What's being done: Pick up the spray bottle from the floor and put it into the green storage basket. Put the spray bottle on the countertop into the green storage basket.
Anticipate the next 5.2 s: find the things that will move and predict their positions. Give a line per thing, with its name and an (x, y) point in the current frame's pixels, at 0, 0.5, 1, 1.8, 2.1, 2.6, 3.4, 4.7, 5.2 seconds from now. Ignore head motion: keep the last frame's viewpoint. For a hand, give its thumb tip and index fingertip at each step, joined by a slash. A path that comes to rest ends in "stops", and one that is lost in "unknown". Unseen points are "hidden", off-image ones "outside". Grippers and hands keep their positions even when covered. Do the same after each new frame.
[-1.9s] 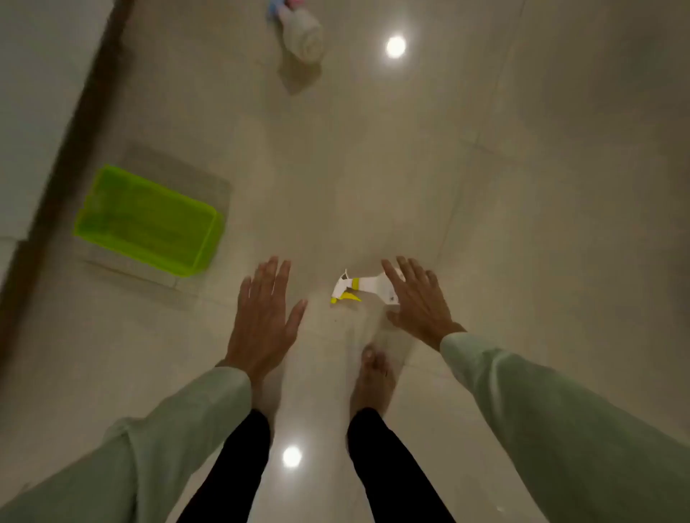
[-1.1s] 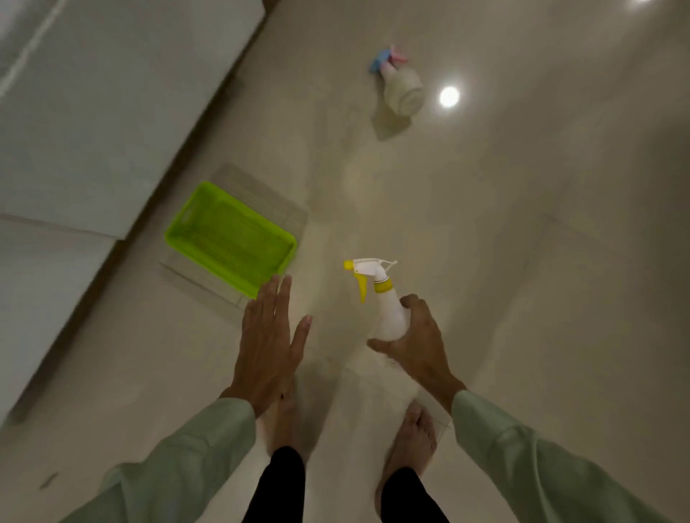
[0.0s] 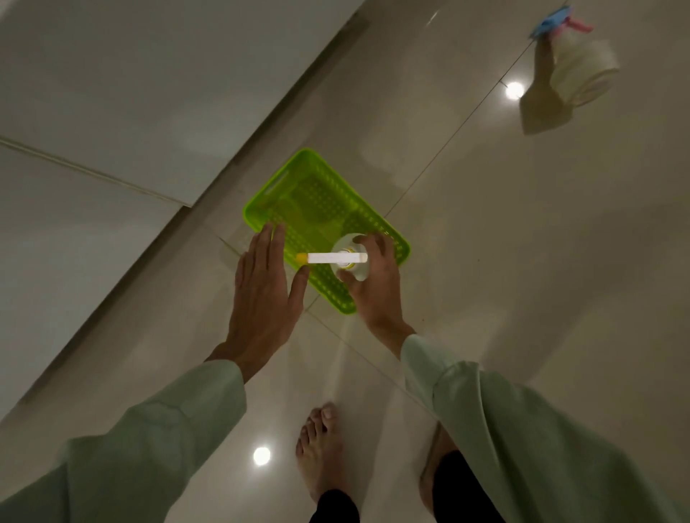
spray bottle with yellow and white trigger: (350, 258) (370, 253) stops
spray bottle with blue and pink trigger: (579, 63) (579, 63) (579, 63) (584, 46) (547, 82) outside (326, 168) (308, 187) (308, 187)
left hand: (302, 268)/(279, 227) (307, 263)/(302, 200) outside outside (525, 31)/outside outside (252, 194)/(217, 146) (191, 222)/(152, 170) unknown
right hand: (339, 272)/(355, 246) (396, 295)/(420, 239) outside (594, 28)/outside (547, 67)/(567, 56) outside (308, 175)/(327, 129) (317, 188)/(316, 132) unknown

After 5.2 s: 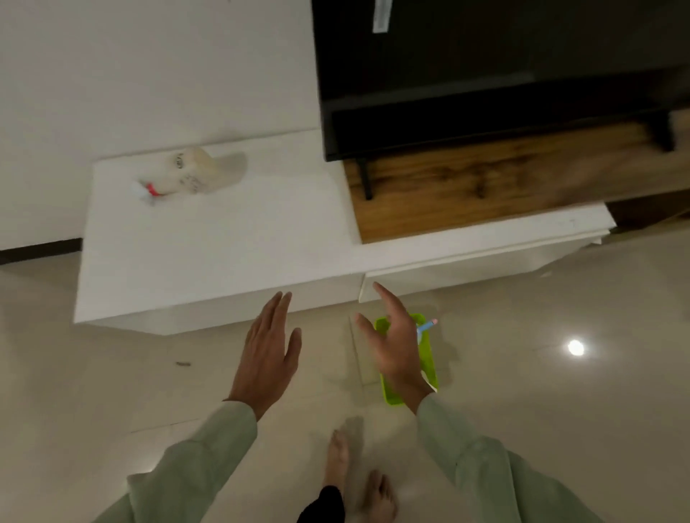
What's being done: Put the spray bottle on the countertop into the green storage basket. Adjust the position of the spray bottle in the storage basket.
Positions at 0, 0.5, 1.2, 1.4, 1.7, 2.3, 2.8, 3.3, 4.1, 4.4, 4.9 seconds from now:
spray bottle with yellow and white trigger: (427, 381) (427, 381) (427, 381) (427, 381) (427, 381) (427, 381) (427, 381) (427, 381) (427, 381) (411, 382) (412, 384)
spray bottle with red collar and white trigger: (185, 176) (185, 176) (193, 190) (215, 204) (285, 224) (401, 366) (396, 345) (397, 350) (398, 355) stops
left hand: (297, 329)/(286, 293) (138, 267)/(126, 238) (115, 212)/(115, 195) (134, 216)/(138, 198) (219, 225)/(226, 205) (368, 320)/(378, 298) (381, 328)/(391, 315) (383, 332)/(393, 322) (384, 352)/(396, 343) (380, 360)/(392, 352) (392, 362)/(406, 354)
right hand: (359, 319)/(374, 286) (181, 258)/(197, 220) (186, 204)/(188, 187) (203, 210)/(216, 198) (268, 228)/(288, 219) (393, 355)/(411, 352) (389, 345)/(404, 342) (390, 353)/(398, 349) (378, 414)/(393, 390) (383, 418)/(379, 404) (412, 400)/(419, 395)

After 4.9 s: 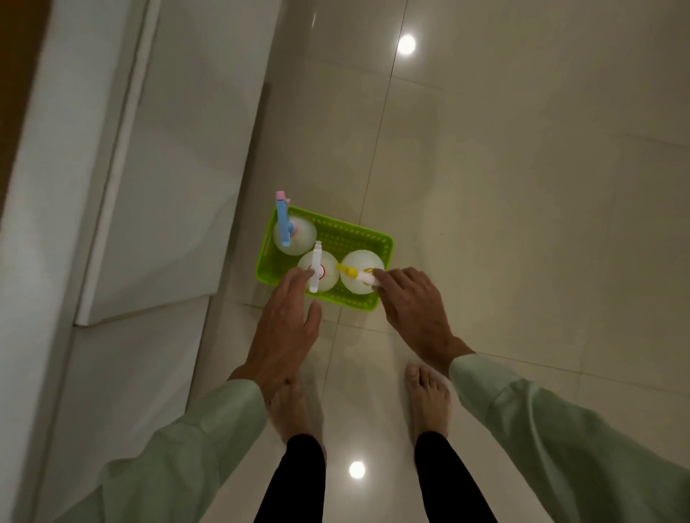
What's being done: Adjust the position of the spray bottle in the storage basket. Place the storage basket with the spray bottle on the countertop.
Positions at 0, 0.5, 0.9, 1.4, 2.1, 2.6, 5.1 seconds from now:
spray bottle with yellow and white trigger: (362, 272) (359, 261) (355, 256) (359, 246) (360, 250) outside outside
spray bottle with blue and pink trigger: (293, 233) (293, 233) (296, 231) (295, 232) (300, 236) outside outside
green plastic storage basket: (326, 258) (326, 258) (326, 258) (326, 258) (326, 258) (326, 258) (345, 261)
left hand: (315, 302)/(313, 271) (317, 270)/(315, 243) (298, 255)/(297, 225) (289, 221)/(267, 198) (296, 222)/(293, 198) (316, 253)/(299, 253) (256, 224)/(270, 223)
right hand: (382, 290)/(379, 276) (369, 255)/(377, 258) (368, 248)/(374, 246) (360, 234)/(380, 240) (367, 248)/(373, 245) (367, 251)/(388, 254) (436, 233)/(415, 229)

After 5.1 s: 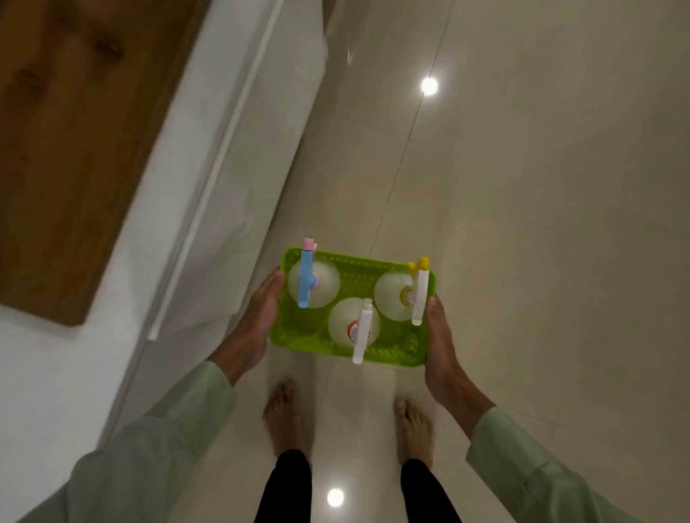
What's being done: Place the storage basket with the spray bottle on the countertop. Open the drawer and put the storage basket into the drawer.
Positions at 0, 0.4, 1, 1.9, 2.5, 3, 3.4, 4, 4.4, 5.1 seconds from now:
green plastic storage basket: (354, 306) (382, 355) outside outside outside stops
white drawer: (167, 367) (167, 367) (167, 367) (167, 367) (167, 367) (167, 367) (144, 518) outside outside outside
left hand: (288, 272)/(297, 268) (208, 334)/(266, 316) unknown
right hand: (429, 294)/(413, 286) (524, 298)/(489, 267) unknown

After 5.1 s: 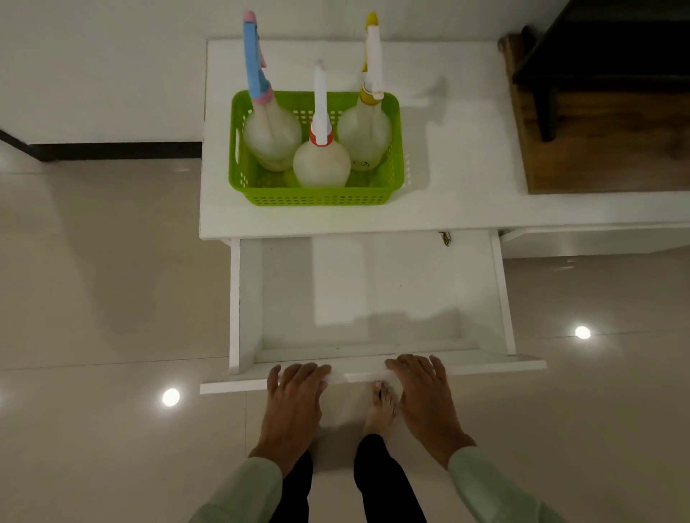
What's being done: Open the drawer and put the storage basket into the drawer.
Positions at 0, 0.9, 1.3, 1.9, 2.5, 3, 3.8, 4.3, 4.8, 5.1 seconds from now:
green plastic storage basket: (316, 148) (320, 152) (353, 221) (374, 306) (360, 309) (353, 313) (357, 308) stops
white drawer: (372, 318) (366, 316) (366, 316) (366, 316) (366, 316) (366, 316) (366, 316) (368, 315) (365, 282) (363, 251)
left hand: (319, 387)/(328, 370) (238, 184)/(244, 160) (263, 261)/(265, 226) (308, 331)/(299, 311) (308, 333)/(303, 317) (302, 333)/(299, 318) (300, 360)/(302, 353) (265, 351)/(286, 361) (255, 287)/(278, 314) (251, 232)/(279, 261)
right hand: (405, 383)/(390, 371) (404, 176)/(390, 152) (449, 245)/(434, 210) (447, 327)/(440, 301) (422, 320)/(414, 308) (412, 320)/(406, 313) (460, 355)/(464, 350) (470, 336)/(433, 347) (452, 276)/(425, 287) (448, 231)/(429, 253)

